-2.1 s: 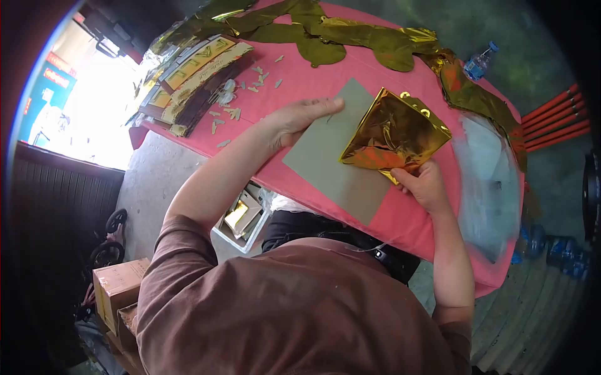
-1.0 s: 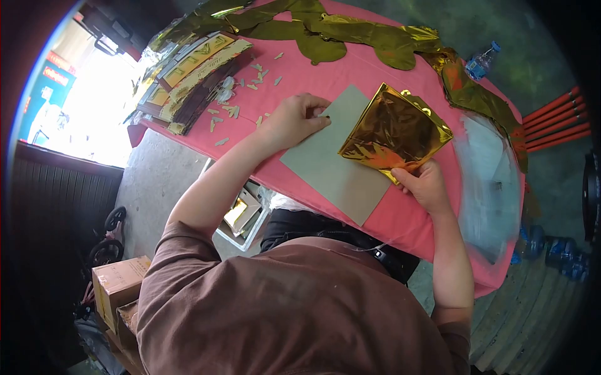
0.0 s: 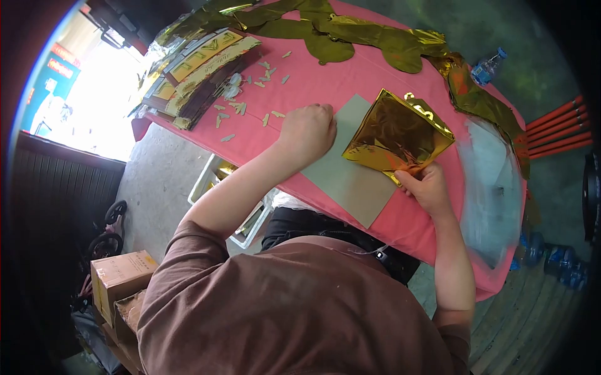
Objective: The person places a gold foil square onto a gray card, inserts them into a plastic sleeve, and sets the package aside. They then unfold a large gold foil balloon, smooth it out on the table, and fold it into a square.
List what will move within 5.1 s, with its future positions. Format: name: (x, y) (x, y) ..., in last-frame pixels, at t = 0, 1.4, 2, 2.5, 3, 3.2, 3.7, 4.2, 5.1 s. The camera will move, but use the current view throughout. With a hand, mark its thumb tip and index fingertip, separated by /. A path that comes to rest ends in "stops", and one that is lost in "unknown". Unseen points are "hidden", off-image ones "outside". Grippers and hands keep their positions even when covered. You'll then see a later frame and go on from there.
gray backing card: (355, 161) (355, 161) (355, 161) (365, 174) (361, 159) (393, 169) stops
folded gold foil square: (398, 136) (439, 122) (433, 125) (434, 126) (435, 127) (430, 129) (383, 148) (384, 156) (382, 154)
small white ribbon coil: hidden (353, 126) (353, 131) (385, 169) (383, 168) (383, 168) hidden hidden hidden
left hand: (332, 122)/(320, 122) (344, 128)/(343, 125) (344, 166)/(351, 133) (372, 195)/(385, 165) (370, 207)/(386, 166) (363, 195)/(372, 153) (341, 142)/(348, 118) (374, 175)/(392, 151) (373, 180)/(392, 150)
right hand: (396, 171)/(399, 171) (426, 159)/(425, 159) (427, 162)/(425, 161) (427, 161)/(424, 160) (427, 163)/(427, 162) (425, 168)/(424, 166) (394, 181)/(394, 182) (390, 181)/(386, 179) (378, 194)/(401, 137)

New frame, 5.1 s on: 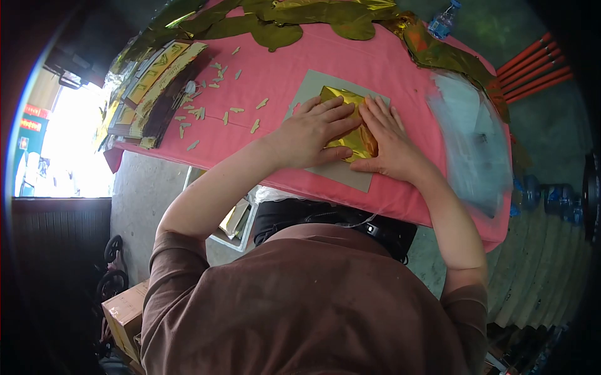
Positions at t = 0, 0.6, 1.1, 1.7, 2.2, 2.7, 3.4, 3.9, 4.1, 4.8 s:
folded gold foil square: (347, 124) (347, 124) (347, 124) (373, 131) (367, 133) (368, 134) (370, 129) stops
left hand: (345, 152)/(358, 118) (330, 150)/(331, 107) (355, 155)/(354, 113) (362, 136)/(362, 108) (368, 95)/(368, 93) (372, 96)/(363, 92) (360, 156)/(384, 112) (345, 165)/(375, 108) (345, 164)/(375, 106) (453, 160)/(460, 158)
right hand: (353, 165)/(365, 103) (354, 163)/(372, 101) (411, 113)/(407, 100) unknown

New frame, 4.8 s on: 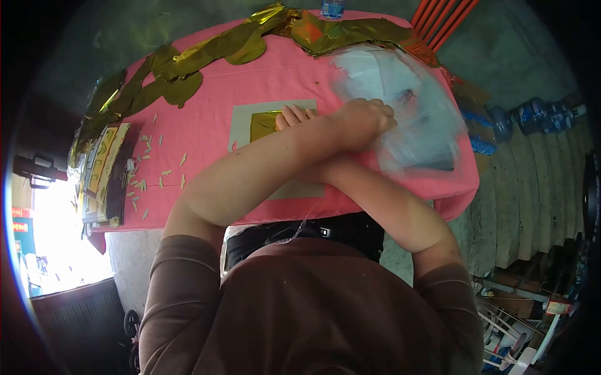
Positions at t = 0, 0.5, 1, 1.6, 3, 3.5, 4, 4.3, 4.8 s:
clear plastic sleeve with printed warning: hidden hidden hidden hidden hidden hidden (414, 116) (417, 114) (366, 21)
left hand: (375, 132)/(383, 127) (368, 93)/(364, 87) (365, 89)/(363, 88) (378, 104)/(366, 93) (418, 125)/(409, 105) (409, 134)/(404, 124) (406, 112)/(402, 110) (414, 109)/(410, 108) (344, 4)/outside
right hand: (278, 153)/(282, 114) (275, 155)/(270, 123) (274, 155)/(270, 125) (277, 152)/(279, 117) (275, 152)/(279, 116) (276, 152)/(280, 116) (277, 157)/(278, 121) (277, 148)/(274, 128) (272, 156)/(279, 118)

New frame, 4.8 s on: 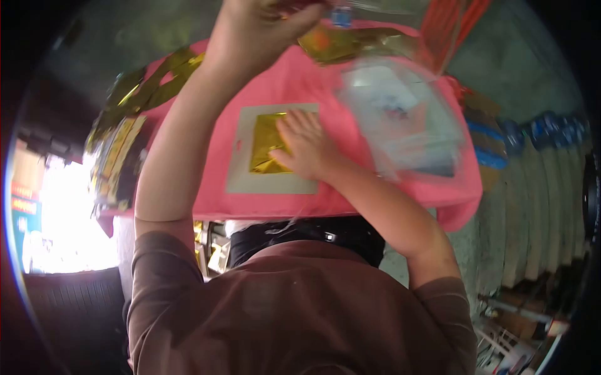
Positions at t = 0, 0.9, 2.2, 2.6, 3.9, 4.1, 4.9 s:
clear plastic sleeve with printed warning: (343, 23) (177, 150) (191, 149) (192, 151) (196, 150) stops
left hand: (322, 10)/(326, 6) (206, 170)/(208, 153) (231, 134)/(225, 143) (218, 139)/(207, 130) (211, 132)/(210, 133) (212, 124)/(211, 124) (219, 150)/(213, 149)

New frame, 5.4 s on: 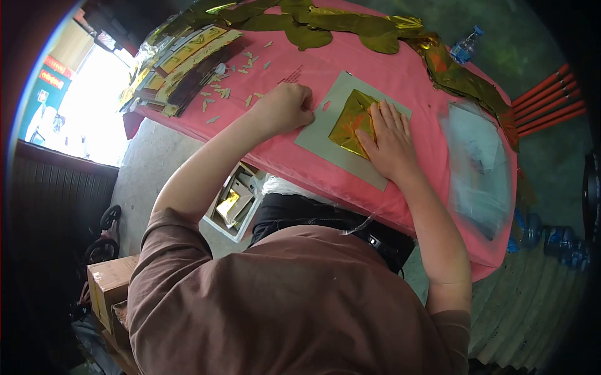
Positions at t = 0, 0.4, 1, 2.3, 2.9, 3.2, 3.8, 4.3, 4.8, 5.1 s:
gray backing card: (355, 129) (355, 129) (355, 129) (361, 128) (353, 124) (337, 117) (320, 111) (317, 110) (321, 113) (330, 111)
folded gold foil square: (362, 126) (362, 126) (362, 126) (371, 127) (364, 122) (349, 114) (330, 108) (326, 107) (328, 111) (333, 114)
clear plastic sleeve with printed warning: (297, 99) (299, 102) (303, 106) (313, 103) (318, 105) (318, 106) (316, 109) (317, 110) (320, 113) (328, 111)
left hand: (308, 117)/(303, 110) (316, 121)/(310, 117) (340, 100)/(332, 98) (351, 110)/(345, 105) (354, 120)/(349, 109) (350, 123)/(351, 108) (355, 119)/(350, 104) (356, 131)/(358, 101) (342, 138)/(359, 112) (328, 144)/(353, 131)

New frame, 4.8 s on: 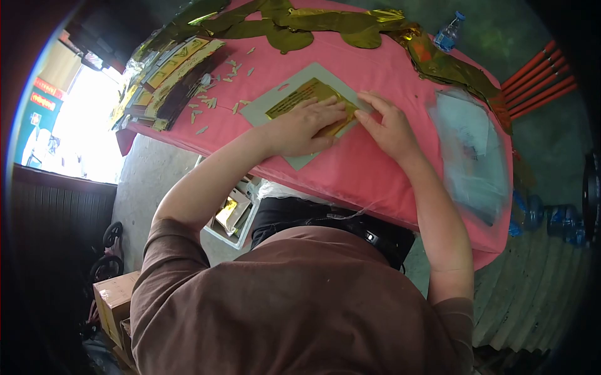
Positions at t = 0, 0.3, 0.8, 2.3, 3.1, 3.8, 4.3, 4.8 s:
gray backing card: (305, 114) (313, 111) (315, 113) (308, 107) (325, 105) (319, 106) stops
folded gold foil square: (311, 112) (317, 114) (319, 117) (315, 110) (329, 106) (323, 107) stops
clear plastic sleeve with printed warning: (305, 114) (313, 111) (315, 113) (308, 107) (325, 105) (319, 106) stops
left hand: (330, 137)/(344, 109) (315, 145)/(339, 129) (324, 175)/(333, 161) (322, 174)/(332, 160) (342, 133)/(341, 127) (339, 131)/(337, 126) stops
right hand: (353, 121)/(354, 98) (354, 142)/(357, 117) (346, 147)/(347, 131) (349, 141)/(338, 130) (470, 134)/(468, 124) (470, 132)/(469, 131) (466, 130)/(465, 128) (377, 176)/(378, 170)

